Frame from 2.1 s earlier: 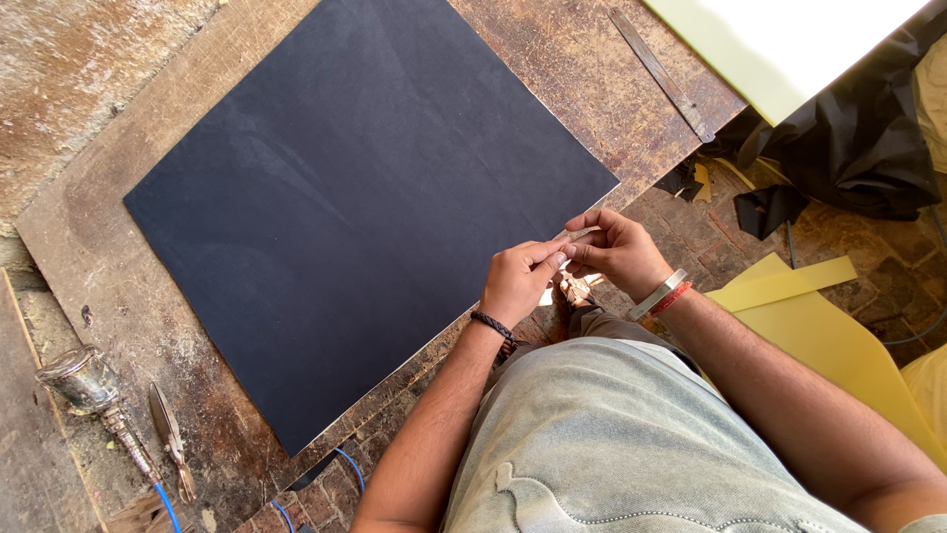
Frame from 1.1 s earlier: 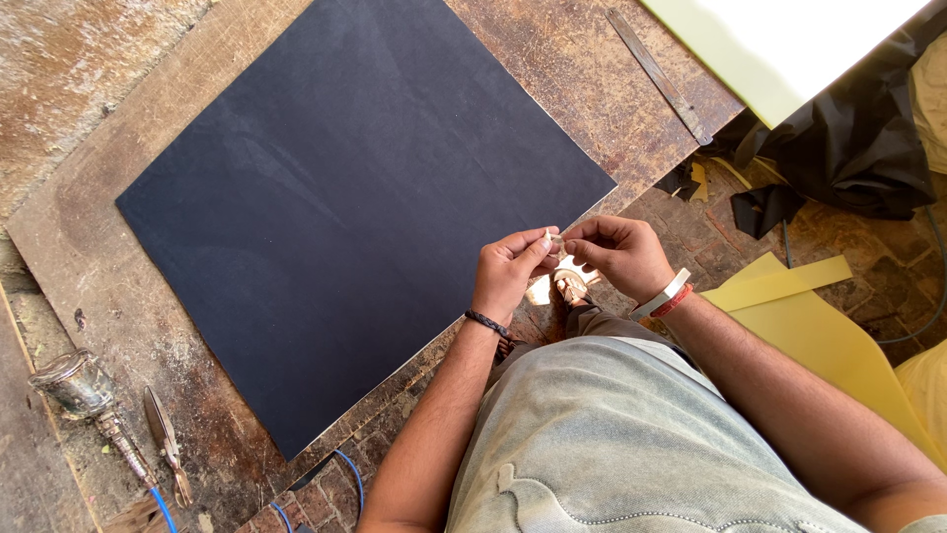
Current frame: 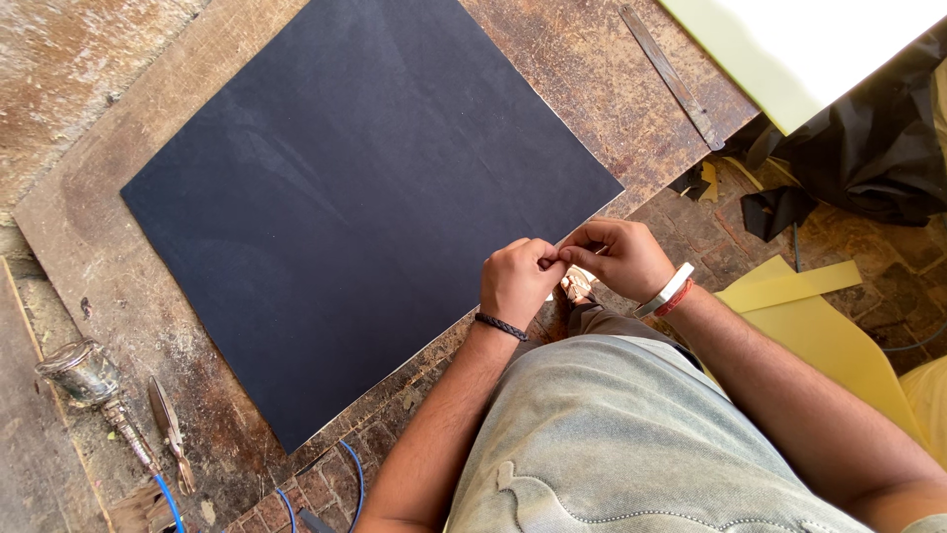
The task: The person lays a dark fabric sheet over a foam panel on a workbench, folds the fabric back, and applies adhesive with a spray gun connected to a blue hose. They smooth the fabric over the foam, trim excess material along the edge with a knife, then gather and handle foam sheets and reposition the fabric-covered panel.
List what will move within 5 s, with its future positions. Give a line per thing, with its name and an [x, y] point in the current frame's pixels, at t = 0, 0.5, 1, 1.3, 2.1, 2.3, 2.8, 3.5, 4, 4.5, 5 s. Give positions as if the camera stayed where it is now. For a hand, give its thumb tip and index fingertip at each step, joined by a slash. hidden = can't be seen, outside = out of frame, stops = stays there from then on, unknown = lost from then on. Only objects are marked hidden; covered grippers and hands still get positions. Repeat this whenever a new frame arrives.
dark fabric sheet: [367, 203] [367, 203] [367, 203] [367, 203] [367, 203] [367, 203] [350, 187] [299, 228] [305, 244] [307, 234] [316, 253]
left hand: [568, 256]/[554, 258] [580, 253]/[569, 253] [553, 240]/[558, 238] [583, 254]/[584, 252] [575, 235]/[584, 241] [572, 247]/[567, 251] [548, 259]/[531, 248] [300, 328]/[295, 323] [309, 311]/[281, 300] [302, 260]/[288, 256] [218, 286]/[215, 284]
right hand: [564, 255]/[563, 251] [614, 215]/[610, 239] [634, 225]/[631, 212] [615, 245]/[607, 227] [628, 195]/[618, 190] [620, 181]/[620, 168] [569, 191]/[573, 184] [478, 205]/[479, 201] [430, 250]/[432, 239] [423, 246]/[428, 237] [411, 242]/[417, 236]

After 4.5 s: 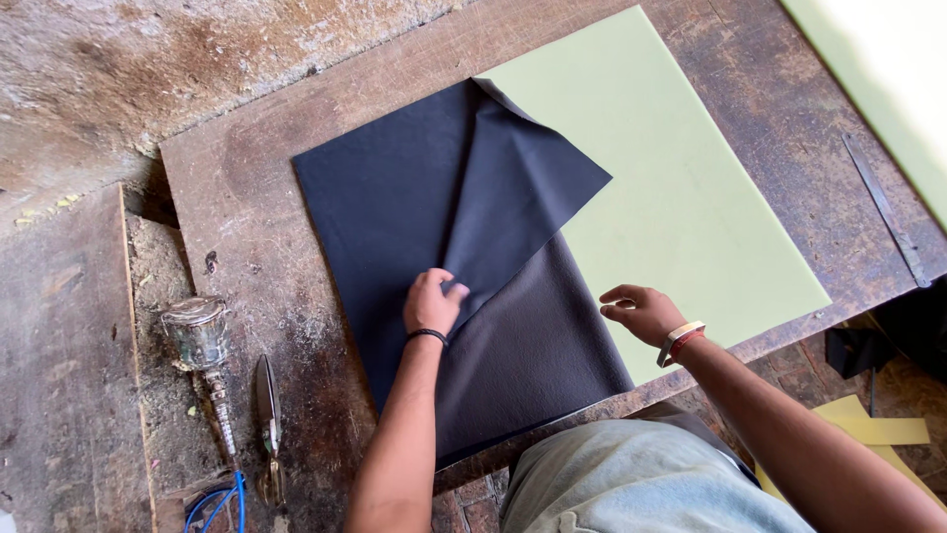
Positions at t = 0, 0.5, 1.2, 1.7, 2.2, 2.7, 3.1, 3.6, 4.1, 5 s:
dark fabric sheet: [459, 259] [448, 277] [445, 272] [444, 268] [441, 265] [448, 269] [428, 268] stops
left hand: [464, 287]/[449, 278] [361, 287]/[357, 283] [366, 295]/[363, 308] [399, 385]/[384, 399] [484, 281]/[479, 274] [377, 229]/[340, 220] [461, 382]/[431, 359] [351, 446]/[353, 428] [233, 449]/[247, 417] [180, 474]/[206, 417]
right hand: [604, 310]/[603, 301] [589, 302]/[588, 296] [616, 315]/[618, 306] [613, 331]/[613, 318] [608, 333]/[608, 315] [606, 335]/[607, 314] [571, 281]/[570, 275] [418, 365]/[413, 364] [313, 396]/[314, 395] [224, 407]/[229, 408]

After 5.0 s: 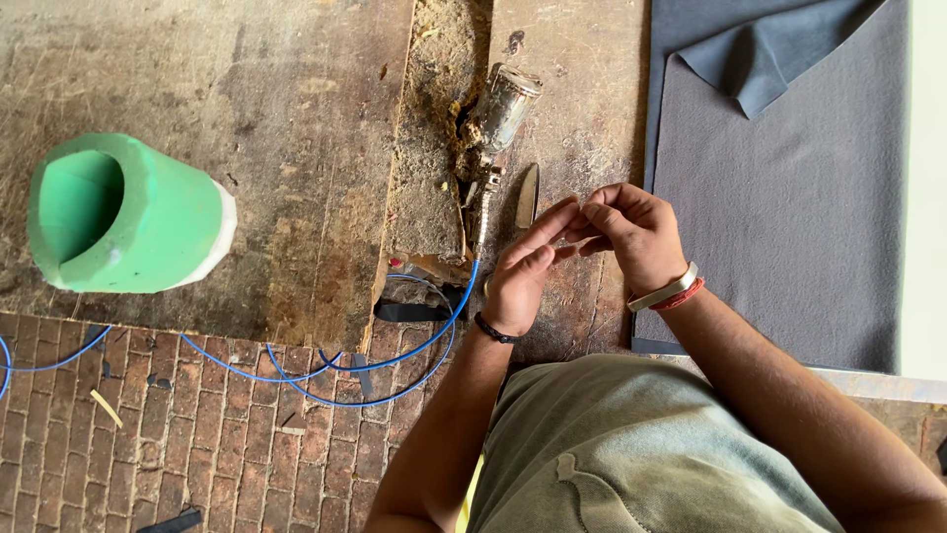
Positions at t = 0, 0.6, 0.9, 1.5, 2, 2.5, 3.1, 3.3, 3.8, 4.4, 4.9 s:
metal spray gun: [493, 141] [493, 141] [493, 141] [493, 141] [493, 141] [493, 141] [491, 140] [484, 138] [726, 116] outside outside
blue air hose: [377, 366] [377, 366] [377, 366] [377, 366] [377, 366] [377, 366] [342, 368] [343, 364] [395, 351] [762, 336] [740, 326]
left hand: [544, 247]/[568, 203] [611, 268]/[608, 203] [616, 282]/[600, 203] [594, 257]/[575, 188] [542, 241]/[568, 186] [570, 249]/[588, 201] [488, 224]/[471, 213] [475, 225]/[471, 217] [652, 254]/[646, 204] [776, 351]/[750, 340] [769, 332]/[741, 344]
right hand: [592, 203]/[585, 206] [609, 182]/[591, 210] [609, 172]/[587, 211] [587, 178]/[567, 199] [585, 179]/[555, 187] [591, 170]/[579, 198] [584, 191]/[576, 205] [588, 190]/[581, 207] [631, 192]/[657, 159] outside outside

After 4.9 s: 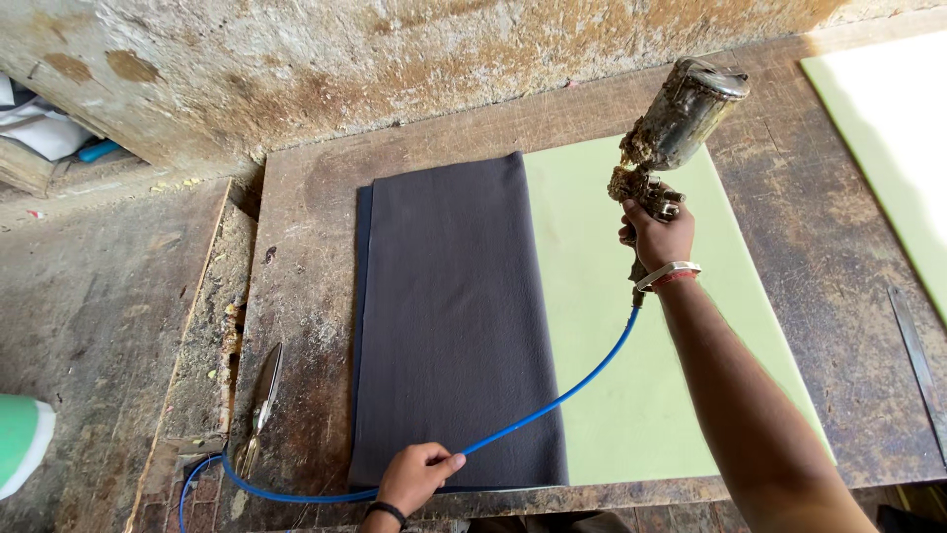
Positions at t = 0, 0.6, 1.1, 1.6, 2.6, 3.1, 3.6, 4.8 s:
metal spray gun: [661, 155] [844, 150] [929, 299] outside [813, 397] [790, 382] [921, 485] [863, 487]
blue air hose: [466, 452] [533, 425] [543, 458] [536, 502] [487, 471] [493, 465] [524, 479] [555, 506]
left hand: [463, 456]/[453, 471] [531, 435]/[518, 441] [551, 468]/[536, 462] [548, 526]/[539, 515] [479, 490]/[470, 475] [491, 483]/[479, 462] [531, 503]/[520, 481] [578, 528]/[565, 497]
right hand: [629, 201]/[636, 195] [776, 195]/[791, 189] [846, 334]/[854, 332] outside [747, 422]/[780, 399] [728, 415]/[751, 387] [829, 491]/[863, 467] [805, 521]/[822, 485]

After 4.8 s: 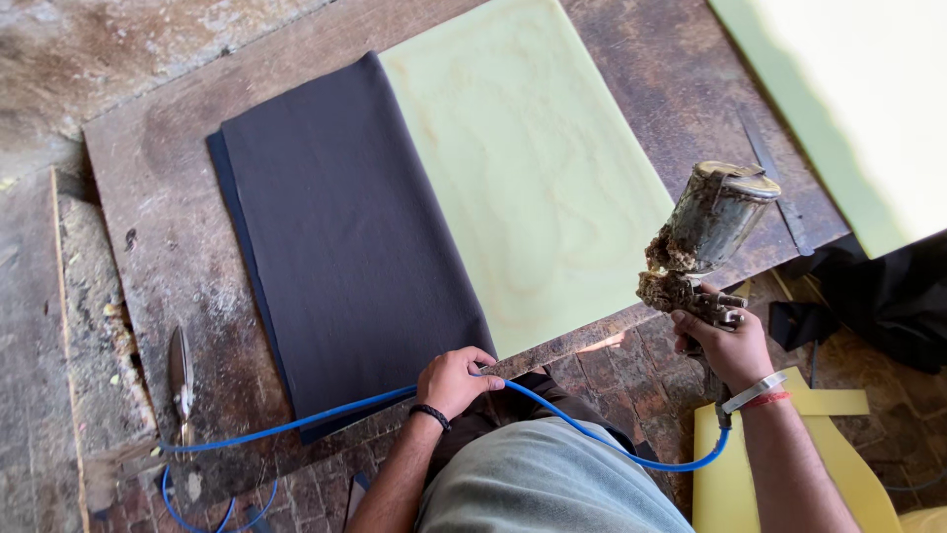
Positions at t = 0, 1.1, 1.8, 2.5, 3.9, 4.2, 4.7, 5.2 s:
dark fabric sheet: [346, 244] [346, 244] [346, 244] [346, 244] [410, 249] [413, 254] [414, 251] [451, 198]
metal spray gun: [698, 259] [188, 309] [169, 327] [149, 339] [91, 361] stops
blue air hose: [496, 381] outside outside stops
left hand: [504, 384]/[489, 364] [237, 401]/[212, 374] [172, 381]/[175, 376] [181, 406]/[143, 397] [521, 323]/[512, 281] [598, 286]/[583, 262] [677, 299]/[685, 253] [575, 297]/[550, 267]
right hand: [676, 311]/[687, 280] [168, 401]/[182, 338] [280, 382]/[286, 369] [352, 421]/[343, 372] [716, 284]/[724, 281] [704, 299]/[709, 296] [684, 301]/[714, 294] [679, 281]/[700, 262]

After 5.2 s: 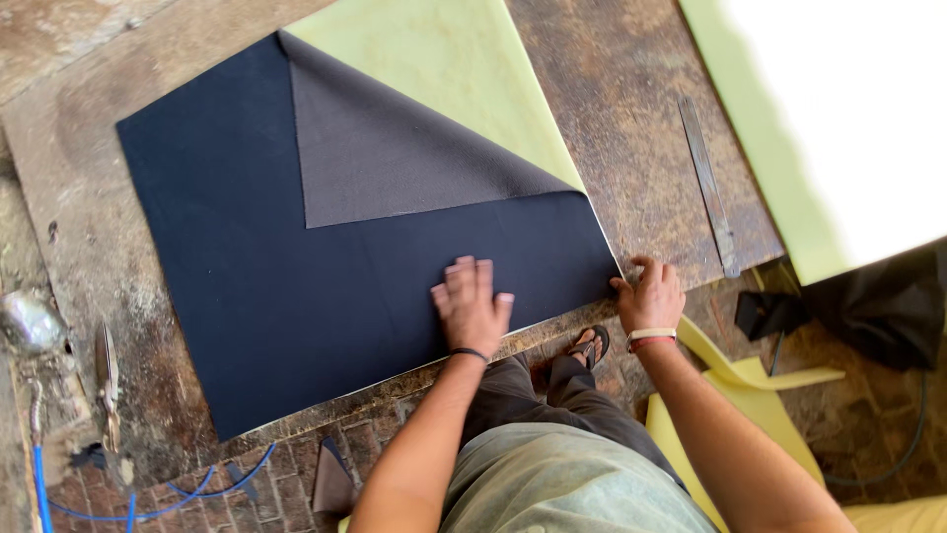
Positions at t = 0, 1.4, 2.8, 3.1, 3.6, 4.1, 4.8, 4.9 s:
long flat knife: [709, 187] [709, 187] [709, 187] [709, 187] [709, 187] [709, 187] [651, 125] [629, 124]
left hand: [505, 295]/[480, 262] [508, 181]/[508, 143] [427, 16]/outside [370, 40]/[344, 7] [388, 70]/[347, 39] [526, 147]/[512, 101] [512, 104]/[486, 64] [501, 75]/[476, 38]
right hand: [614, 281]/[636, 262] [516, 156]/[549, 118] outside outside [458, 32]/outside [662, 210]/[689, 181] [648, 163]/[656, 152] [615, 151]/[611, 157]

